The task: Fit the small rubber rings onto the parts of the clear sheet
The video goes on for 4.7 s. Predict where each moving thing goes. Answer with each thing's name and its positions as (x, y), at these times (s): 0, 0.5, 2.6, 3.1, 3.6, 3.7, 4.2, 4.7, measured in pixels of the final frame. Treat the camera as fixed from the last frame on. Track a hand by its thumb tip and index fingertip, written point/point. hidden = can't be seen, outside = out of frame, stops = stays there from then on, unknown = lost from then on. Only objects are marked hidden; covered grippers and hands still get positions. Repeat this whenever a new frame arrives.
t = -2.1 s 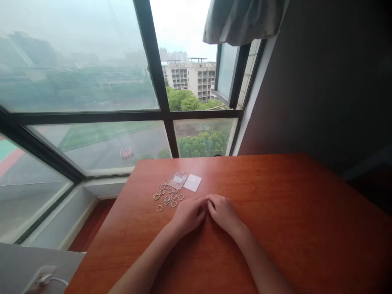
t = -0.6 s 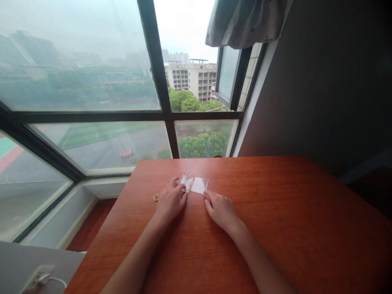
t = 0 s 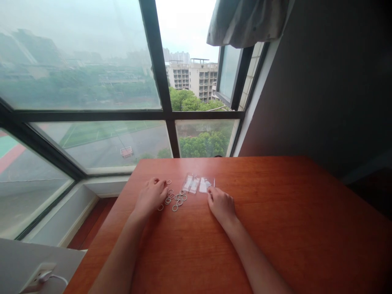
pile of small rubber rings: (173, 198) (187, 200) (195, 205) (199, 213) stops
left hand: (167, 187)/(166, 183) (184, 200)/(186, 199) (186, 204)/(192, 200) (192, 210)/(197, 209) (195, 206)/(198, 209) (195, 206)/(196, 211) (194, 209)/(195, 211) (197, 211)/(194, 216)
right hand: (211, 195)/(209, 195) (211, 196)/(208, 195) (209, 199)/(206, 199) (210, 203)/(207, 204) (206, 206)/(201, 202) (205, 206)/(201, 206) (205, 209)/(202, 211) (204, 216)/(201, 220)

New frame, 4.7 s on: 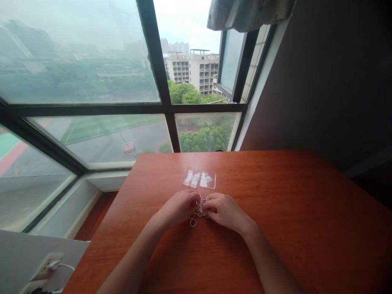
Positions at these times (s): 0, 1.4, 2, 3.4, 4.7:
clear plastic hinged case: (200, 180) (201, 182) (204, 188) stops
left hand: (198, 205)/(195, 210) (188, 190)/(192, 188) (192, 196)/(193, 201) (187, 212)/(189, 213) (188, 202)/(188, 207)
right hand: (205, 211)/(201, 214) (218, 193)/(214, 191) (218, 194)/(220, 198) (214, 208)/(209, 205) (212, 216)/(214, 217)

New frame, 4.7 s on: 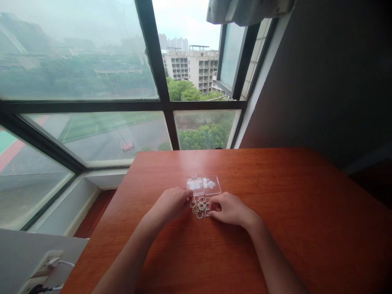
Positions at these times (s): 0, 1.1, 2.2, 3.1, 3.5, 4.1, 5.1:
left hand: (187, 200)/(187, 205) (188, 194)/(184, 201) (189, 191)/(189, 195) (190, 194)/(188, 200) (191, 195)/(189, 200) (191, 194)/(189, 200) (191, 200)/(192, 204)
right hand: (211, 213)/(213, 214) (217, 194)/(215, 196) (210, 205)/(209, 206) (213, 203)/(212, 205) (205, 203)/(204, 204) (203, 205)/(202, 206) (207, 201)/(204, 203)

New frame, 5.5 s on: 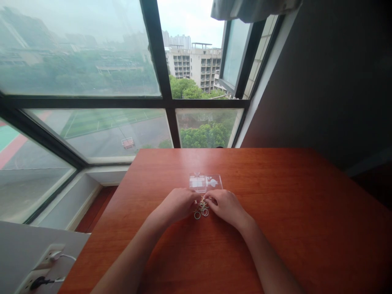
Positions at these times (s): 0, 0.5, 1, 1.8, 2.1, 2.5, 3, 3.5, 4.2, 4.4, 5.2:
small pale rubber ring: (197, 201) (192, 181) (192, 179) hidden hidden hidden hidden hidden hidden hidden hidden
small pale rubber ring: hidden hidden (203, 208) (205, 191) (200, 187) (192, 179) hidden hidden hidden hidden hidden
small pale rubber ring: hidden hidden hidden hidden hidden hidden (206, 208) (208, 188) (206, 191) (206, 190) (192, 178)
left hand: (194, 203)/(195, 208) (189, 185)/(191, 185) (187, 180)/(190, 180) (202, 192)/(203, 194) (198, 188)/(198, 191) (189, 179)/(189, 179) (189, 181)/(191, 180) (200, 188)/(202, 189) (204, 193)/(204, 196) (204, 192)/(203, 195) (189, 180)/(189, 181)
right hand: (208, 200)/(205, 201) (205, 203)/(203, 204) (206, 209)/(203, 211) (208, 192)/(206, 192) (209, 191)/(207, 190) (212, 203)/(209, 206) (208, 211)/(206, 213) (212, 191)/(211, 192) (210, 192)/(209, 193) (209, 192)/(209, 193) (209, 196)/(208, 197)

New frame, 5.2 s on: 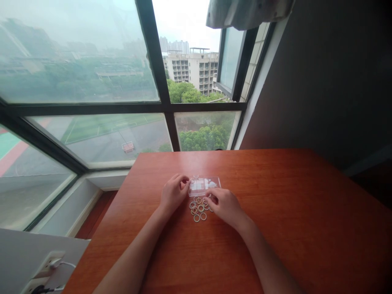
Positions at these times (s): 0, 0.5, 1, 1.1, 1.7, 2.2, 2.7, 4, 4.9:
small pale rubber ring: hidden (203, 214) (205, 205) (206, 197) (202, 191) (189, 181) hidden hidden hidden
small pale rubber ring: hidden hidden hidden hidden hidden hidden (196, 204) (200, 188) (194, 180)
left hand: (189, 183)/(189, 184) (188, 183)/(190, 184) (193, 188)/(196, 188) (196, 190)/(199, 189) (198, 193)/(199, 195) (186, 182)/(187, 181) (187, 183)/(190, 183) (197, 188)/(199, 190) (191, 183)/(194, 182)
right hand: (208, 199)/(207, 200) (206, 212)/(205, 214) (208, 205)/(207, 208) (209, 198)/(208, 200) (209, 194)/(208, 196) (203, 202)/(200, 203) (200, 207)/(197, 210) (208, 193)/(204, 190) (202, 202)/(199, 203)

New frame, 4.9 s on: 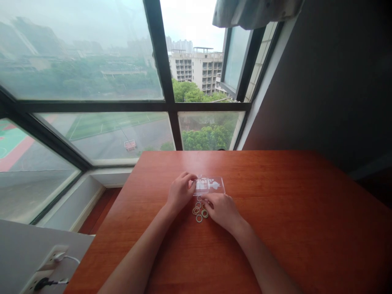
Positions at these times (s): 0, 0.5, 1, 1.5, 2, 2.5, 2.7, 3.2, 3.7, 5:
small pale rubber ring: hidden (201, 201) (205, 191) (196, 180) (195, 181) hidden hidden hidden hidden hidden
left hand: (194, 182)/(197, 181) (192, 181)/(194, 181) (199, 191)/(204, 190) (193, 181)/(195, 182) (190, 181)/(192, 182) (192, 184)/(194, 183) (193, 183)/(194, 183) (194, 184)/(195, 183) (193, 183)/(192, 183) (193, 184)/(194, 176)
right hand: (205, 202)/(202, 203) (203, 200)/(204, 204) (206, 196)/(205, 197) (207, 190)/(207, 192) (212, 191)/(209, 190) (207, 186)/(204, 185) (207, 187)/(204, 185) (204, 181)/(202, 181) (203, 176)/(201, 177) (225, 188)/(223, 185)

